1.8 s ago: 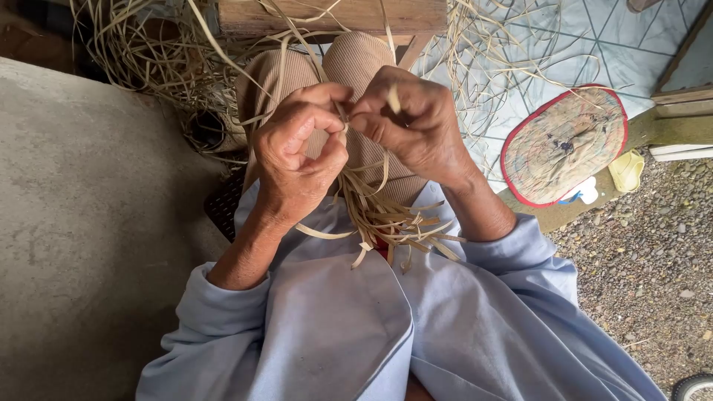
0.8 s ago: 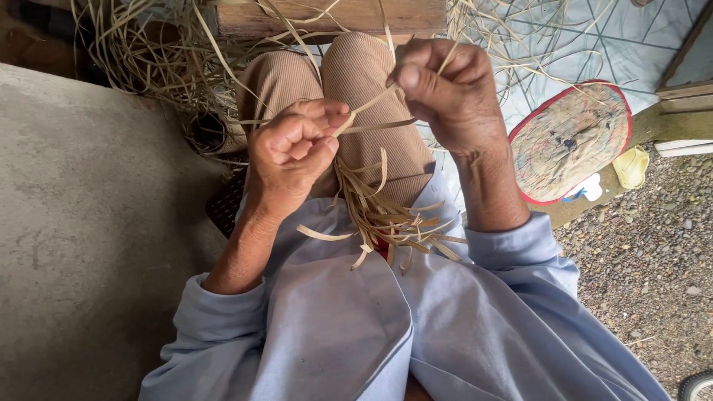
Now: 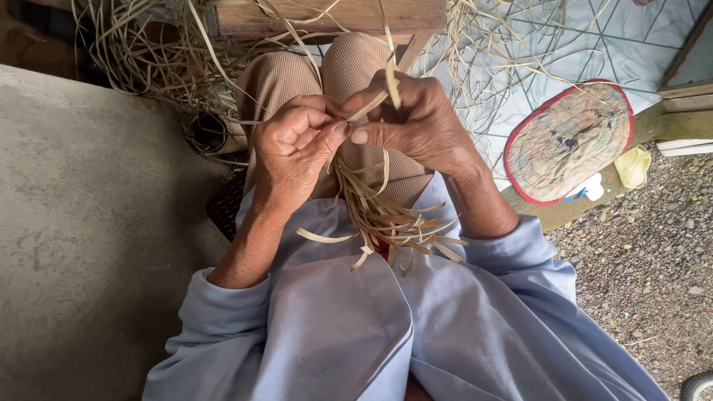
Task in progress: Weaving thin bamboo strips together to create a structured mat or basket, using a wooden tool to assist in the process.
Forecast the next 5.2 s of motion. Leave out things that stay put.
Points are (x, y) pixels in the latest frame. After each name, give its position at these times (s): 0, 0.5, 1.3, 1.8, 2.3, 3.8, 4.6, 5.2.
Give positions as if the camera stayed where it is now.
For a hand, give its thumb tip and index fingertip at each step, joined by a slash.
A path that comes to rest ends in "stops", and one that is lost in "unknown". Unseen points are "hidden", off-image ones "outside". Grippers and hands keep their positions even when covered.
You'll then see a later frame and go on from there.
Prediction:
thin pale bamboo strip: (356, 116) (355, 110) (354, 123) (353, 111) (388, 100) hidden hidden hidden
thin pale bamboo strip: hidden hidden hidden hidden hidden (372, 57) (340, 50) (333, 114)
left hand: (344, 128)/(340, 128) (340, 125)/(335, 129) (323, 137)/(317, 148) (323, 111)/(316, 121) (178, 99)/(128, 88) (328, 146)/(328, 139) (339, 154)/(335, 153) (305, 104)/(305, 105)
right hand: (354, 135)/(347, 108) (439, 96)/(434, 85) (357, 111)/(375, 118) (377, 90)/(404, 104) (410, 41)/(408, 59) outside/(442, 11) (365, 68)/(361, 60) (357, 117)/(354, 112)

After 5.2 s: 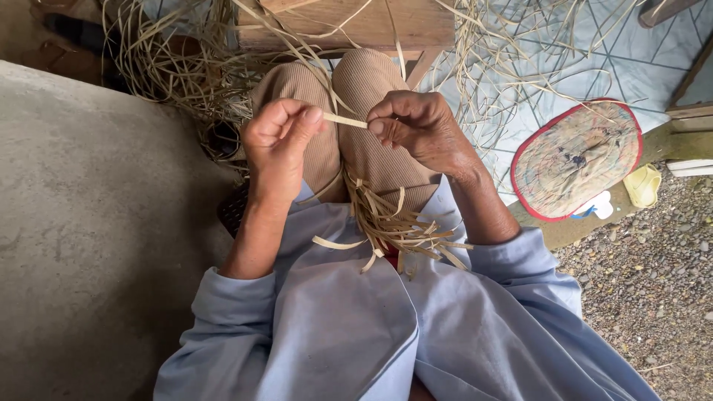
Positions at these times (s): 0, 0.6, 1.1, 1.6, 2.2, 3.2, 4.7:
thin pale bamboo strip: (345, 121) (352, 135) (356, 136) (369, 162) (366, 169) (366, 166) (358, 146)
left hand: (320, 111)/(319, 112) (331, 126)/(334, 132) (353, 134)/(351, 131) (369, 168)/(371, 165) (365, 170)/(366, 168) (366, 164)/(367, 162) (353, 158)/(357, 150)
right hand: (368, 126)/(365, 121) (363, 121)/(363, 120) (362, 147)/(355, 142) (371, 162)/(372, 163) (368, 169)/(369, 163) (368, 167)/(375, 165) (371, 153)/(366, 131)

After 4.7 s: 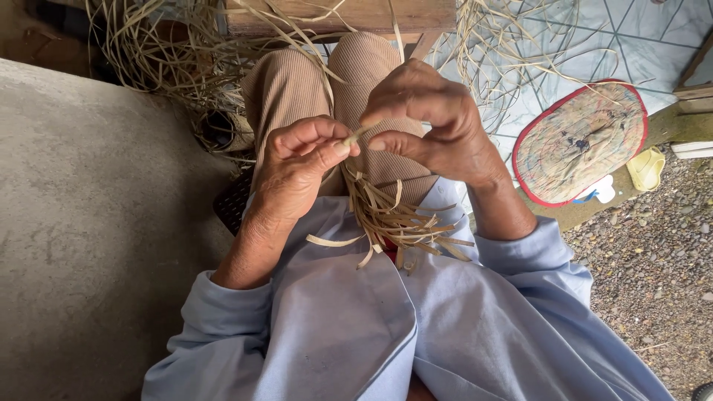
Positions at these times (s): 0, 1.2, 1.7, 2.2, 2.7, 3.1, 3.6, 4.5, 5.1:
thin pale bamboo strip: (353, 138) (356, 133) (358, 135) (355, 126) (366, 128) (366, 113) (371, 111) (377, 107) (385, 93)
left hand: (349, 151)/(353, 142) (350, 142)/(349, 138) (350, 137)/(354, 139) (352, 149)/(344, 156) (364, 131)/(359, 140) (350, 145)/(346, 149) (365, 132)/(358, 135) (367, 135)/(356, 131) (340, 103)/(332, 104)
right hand: (367, 147)/(361, 123) (365, 122)/(360, 124) (363, 127)/(360, 125) (374, 127)/(375, 108) (365, 120)/(373, 131) (394, 97)/(397, 93) (363, 115)/(372, 127) (369, 120)/(374, 119) (434, 75)/(437, 100)

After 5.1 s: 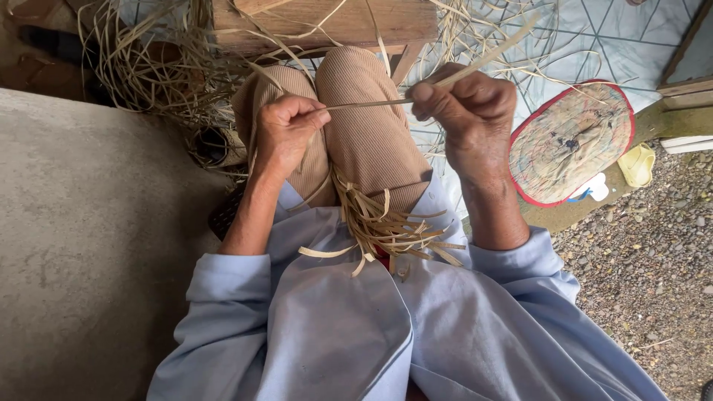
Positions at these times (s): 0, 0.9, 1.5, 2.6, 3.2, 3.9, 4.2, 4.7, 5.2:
flat wooden tool: (261, 3) (261, 3) (261, 3) (261, 3) (261, 3) (261, 3) (261, 3) outside (185, 12)
thin pale bamboo strip: (370, 105) (302, 76) hidden hidden hidden hidden hidden hidden hidden
left hand: (328, 116)/(320, 117) (209, 126)/(193, 119) (316, 103)/(304, 89) (331, 137)/(327, 136) (361, 202)/(364, 202) outside outside outside (249, 88)/(247, 83)
right hand: (413, 87)/(418, 110) (400, 73)/(398, 69) (330, 168)/(323, 167) (325, 190)/(331, 188) (324, 187)/(331, 184) (324, 184)/(330, 184) (330, 179)/(334, 178) (328, 178)/(333, 181) (351, 60)/(331, 55)

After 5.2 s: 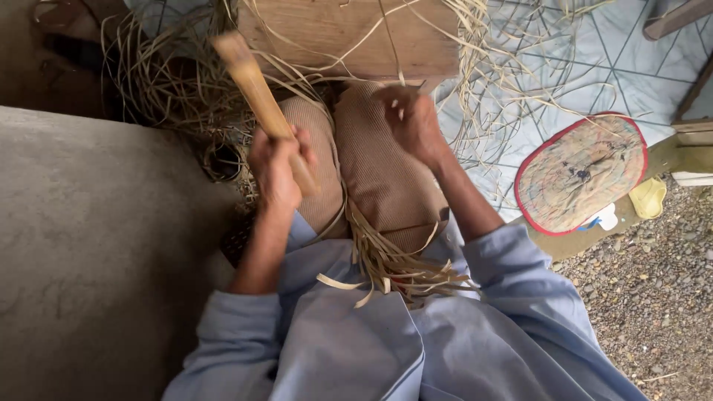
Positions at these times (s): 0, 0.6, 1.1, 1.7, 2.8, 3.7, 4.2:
flat wooden tool: (265, 109) (244, 132) (256, 134) (216, 179) (360, 192) (244, 106) (134, 204)
bunch of long bamboo strips: hidden outside (383, 47) (372, 105) (324, 112) (303, 113) (288, 105)
left hand: (291, 137)/(289, 131) (299, 153)/(308, 159) (306, 153)/(315, 154) (286, 75)/(280, 69) (362, 161)/(362, 149) (300, 103)/(292, 99) (248, 100)/(237, 101)
right hand: (387, 110)/(369, 104) (303, 6)/outside unknown

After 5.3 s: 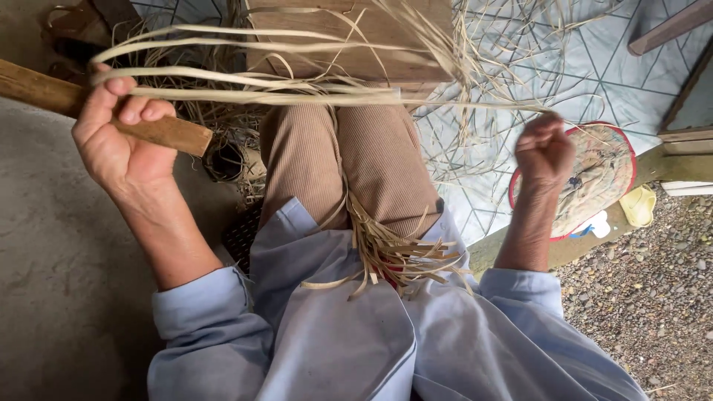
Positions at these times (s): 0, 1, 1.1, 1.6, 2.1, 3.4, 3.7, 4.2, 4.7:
flat wooden tool: (89, 105) (346, 165) (271, 148) (230, 130) (203, 110) (62, 163) (292, 134) (288, 121) (101, 115)
bunch of long bamboo strips: (301, 96) (388, 164) (374, 152) (363, 163) (361, 121) (278, 104) (334, 81) (330, 148) (347, 60)
left hand: (118, 83)/(95, 64) (369, 196)/(353, 210) (322, 186)/(312, 197) (305, 138)/(303, 139) (259, 124)/(263, 145) (110, 114)/(104, 111) (328, 154)/(325, 153) (332, 116)/(324, 124) (114, 84)/(139, 91)
right hand: (549, 117)/(564, 115) (449, 86)/(432, 80) (504, 65)/(505, 69) (501, 76)/(456, 103) (528, 56)/(523, 68) (472, 122)/(463, 131) (380, 124)/(373, 124) (332, 153)/(345, 157) (403, 117)/(399, 126)

